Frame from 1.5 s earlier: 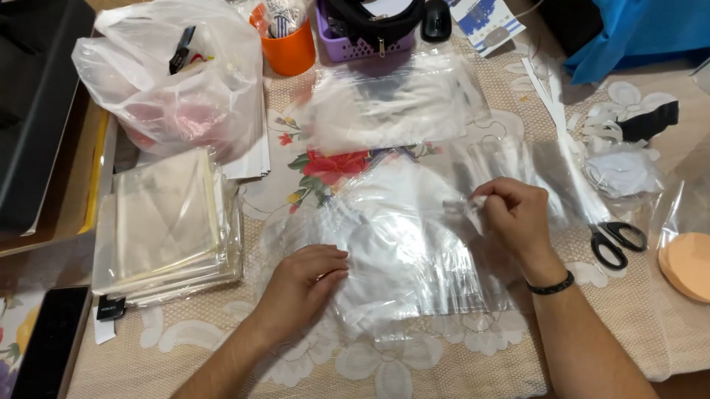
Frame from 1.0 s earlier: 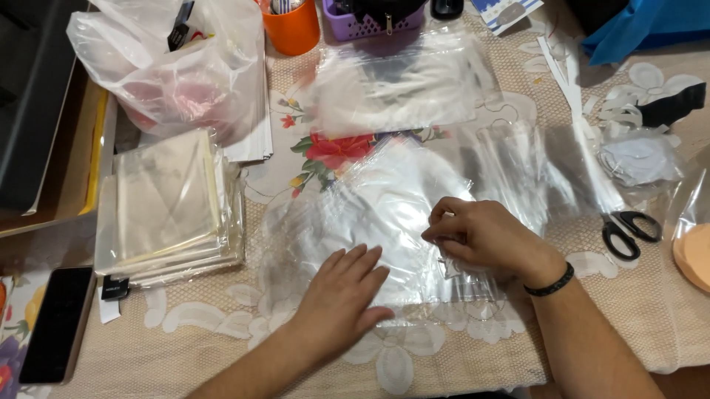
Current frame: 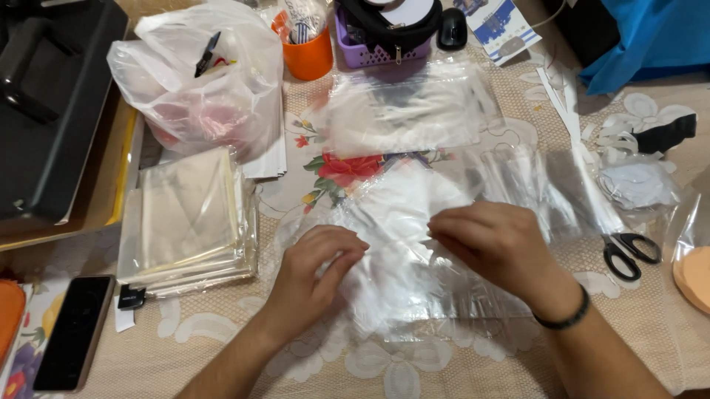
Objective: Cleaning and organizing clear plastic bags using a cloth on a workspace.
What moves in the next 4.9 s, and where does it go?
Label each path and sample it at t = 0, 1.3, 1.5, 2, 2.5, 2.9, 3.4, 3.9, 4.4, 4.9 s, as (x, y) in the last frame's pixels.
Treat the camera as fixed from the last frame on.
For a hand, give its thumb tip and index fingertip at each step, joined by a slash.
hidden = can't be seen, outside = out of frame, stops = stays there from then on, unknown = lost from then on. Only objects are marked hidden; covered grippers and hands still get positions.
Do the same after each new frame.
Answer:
crumpled white cloth: (444, 255) (409, 176) (405, 167) (471, 213) (482, 320) (476, 321) (454, 214) (461, 206) (366, 256) (398, 168)
clear plastic bag: (399, 255) (381, 266) (375, 261) (385, 264) (379, 274) (387, 261) (393, 239) (375, 261) stops
left hand: (358, 253)/(365, 253) (353, 350)/(373, 335) (350, 354)/(370, 339) (355, 352)/(368, 328) (366, 395)/(387, 366) (407, 253)/(417, 180) (357, 173)/(356, 170) (320, 327)/(342, 294) (351, 344)/(350, 331) (354, 349)/(377, 330)
right hand: (431, 239)/(433, 230) (393, 267)/(346, 239) (432, 212)/(401, 177) (511, 240)/(474, 210) (442, 267)/(432, 268) (439, 264)/(432, 262) (446, 205)/(468, 161) (471, 218)/(475, 196) (395, 283)/(373, 270) (395, 206)/(387, 180)

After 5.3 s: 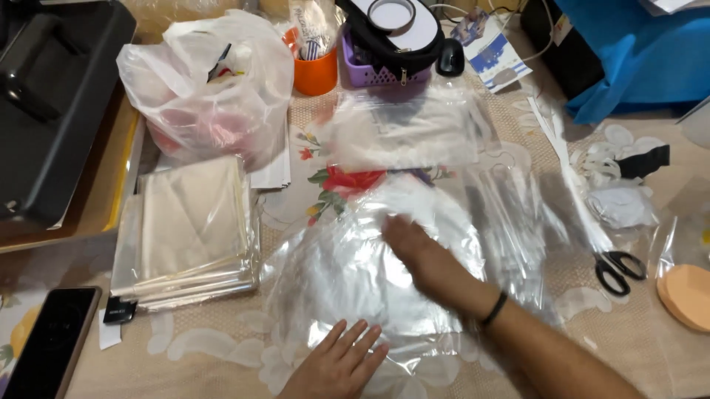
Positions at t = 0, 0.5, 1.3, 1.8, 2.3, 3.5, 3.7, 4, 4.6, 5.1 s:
crumpled white cloth: (387, 221) (412, 258) (467, 221) (519, 193) (572, 188) (395, 118) (469, 109) (470, 111) (471, 114) (471, 117)
clear plastic bag: (388, 277) (391, 275) (402, 266) (461, 236) (456, 124) (414, 124) (408, 129) (410, 126) (412, 124) (407, 128)
left hand: (366, 365)/(384, 347) (369, 367)/(383, 344) (367, 363)/(375, 354) (416, 214)/(435, 199) (384, 86)/(388, 90) (382, 149)/(368, 125) (383, 150)/(368, 124) (383, 149)/(367, 124) (368, 138)/(362, 117) (364, 143)/(353, 110)
right hand: (412, 258)/(385, 227) (437, 297)/(413, 259) (476, 256)/(463, 226) (540, 208)/(537, 178) (601, 205)/(612, 171) (398, 153)/(383, 125) (469, 145)/(463, 114) (411, 128)/(408, 115) (426, 93)/(404, 116) (475, 143)/(468, 120)

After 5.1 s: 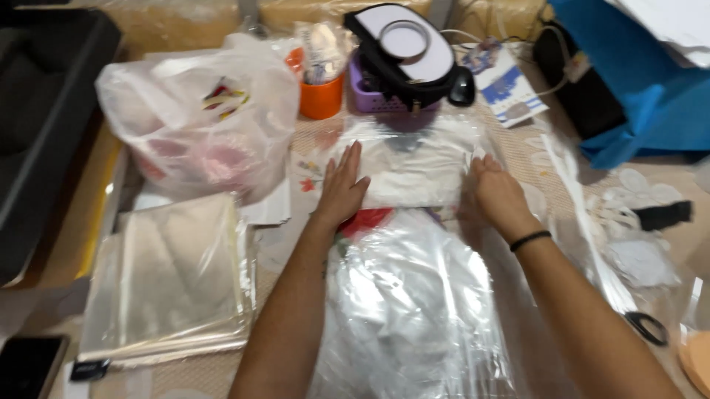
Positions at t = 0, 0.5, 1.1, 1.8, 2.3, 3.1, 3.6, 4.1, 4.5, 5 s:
crumpled white cloth: (481, 157) (385, 137) (378, 169) (489, 161) (426, 318) (443, 247) (402, 235) (386, 251) (402, 330) (409, 299)
clear plastic bag: (413, 163) (423, 163) (427, 162) (419, 162) stops
clear plastic bag: (410, 305) (410, 305) (410, 305) (410, 305) (398, 314) (388, 321) (388, 319) (390, 317) (389, 312) (406, 316)
left hand: (368, 179)/(358, 143) (365, 186)/(353, 141) (362, 185)/(346, 139) (379, 172)/(345, 130) (414, 251)/(420, 268) outside outside outside/(383, 397) outside (399, 329)/(401, 308)
right hand: (484, 185)/(477, 160) (386, 171)/(377, 144) (380, 210)/(367, 181) (505, 174)/(488, 152) (441, 368)/(414, 341) (452, 283)/(434, 253) (410, 270)/(391, 238) (416, 285)/(381, 253) (463, 371)/(407, 339) (451, 325)/(415, 295)

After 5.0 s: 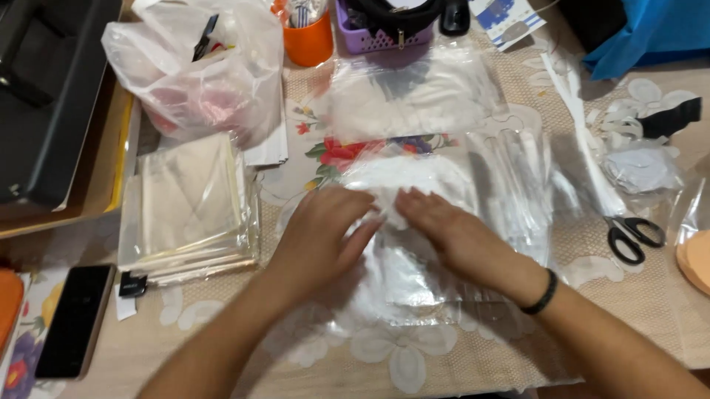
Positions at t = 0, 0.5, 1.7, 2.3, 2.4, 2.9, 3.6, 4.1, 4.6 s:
crumpled white cloth: (390, 207) hidden (414, 227) (516, 146) (501, 143) (521, 148) (586, 138) (564, 139) (484, 123)
clear plastic bag: (399, 235) (413, 234) (404, 239) (408, 238) (410, 237) (418, 231) (422, 55) (422, 94) (413, 93)
left hand: (375, 225)/(379, 211) (415, 204)/(407, 184) (416, 204)/(401, 184) (418, 208)/(418, 190) (416, 202)/(417, 188) (414, 193)/(417, 188) (387, 0)/outside (370, 122)/(375, 117) (354, 106)/(354, 100)
right hand: (430, 227)/(396, 202) (363, 242)/(371, 242) (446, 269)/(407, 230) (545, 161)/(540, 141) (522, 160)/(518, 138) (544, 158)/(541, 137) (609, 154)/(615, 132) (590, 157)/(596, 136) (497, 141)/(495, 116)

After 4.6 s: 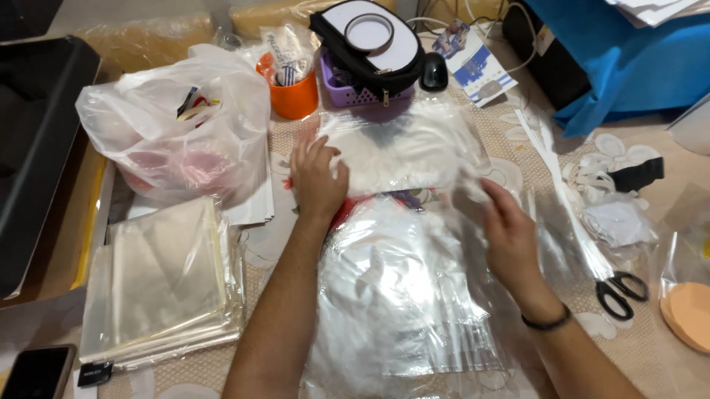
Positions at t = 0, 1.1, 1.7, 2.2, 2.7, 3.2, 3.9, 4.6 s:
crumpled white cloth: (470, 188) (393, 125) (400, 126) (405, 126) (361, 134) (452, 137) (403, 290) (455, 233)
clear plastic bag: (399, 288) (399, 288) (399, 288) (399, 288) (399, 288) (399, 288) (390, 295) (385, 301)
left hand: (340, 164)/(340, 157) (364, 184)/(357, 158) (346, 173)/(329, 135) (349, 178)/(325, 135) (350, 179)/(324, 137) (349, 178)/(325, 138) (406, 278)/(382, 268) outside/(373, 365)
right hand: (485, 207)/(481, 182) (398, 158)/(386, 124) (372, 166)/(364, 144) (397, 172)/(394, 144) (360, 165)/(351, 138) (468, 165)/(450, 135) (423, 330)/(401, 298) (466, 272)/(437, 243)

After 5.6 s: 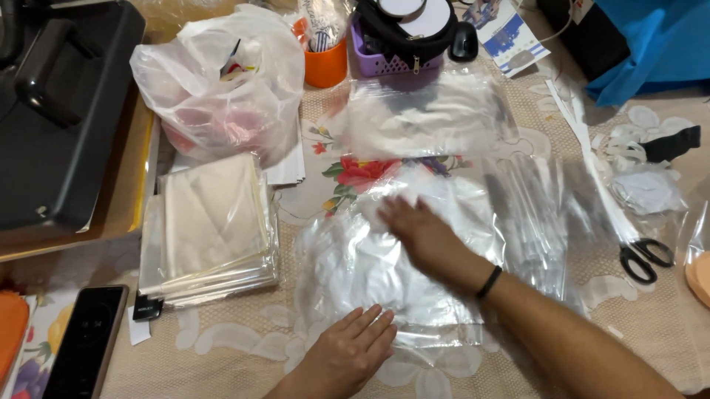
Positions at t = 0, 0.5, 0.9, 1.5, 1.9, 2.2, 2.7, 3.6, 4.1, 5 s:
crumpled white cloth: (378, 208) (397, 288) (424, 288) (365, 237) (418, 183) (390, 249) (338, 371) (540, 169) (499, 176) (501, 175)
clear plastic bag: (399, 260) (396, 266) (403, 264) (400, 263) (406, 253) (417, 256) (427, 260) (416, 256) (419, 256) (422, 255)
left hand: (393, 351)/(394, 330) (380, 343)/(380, 343) (406, 378)/(402, 358) (391, 366)/(403, 358) (374, 314)/(379, 299) (442, 203)/(435, 191) (442, 235)/(437, 212) (434, 237)/(441, 197) (424, 215)/(429, 205) (434, 202)/(436, 199)
right hand: (411, 234)/(375, 210) (423, 320)/(403, 288) (431, 334)/(406, 303) (389, 264)/(357, 247) (441, 214)/(417, 186) (405, 251)/(403, 250) (332, 361)/(311, 362) (546, 192)/(541, 167) (516, 183)/(510, 163) (514, 185)/(514, 160)

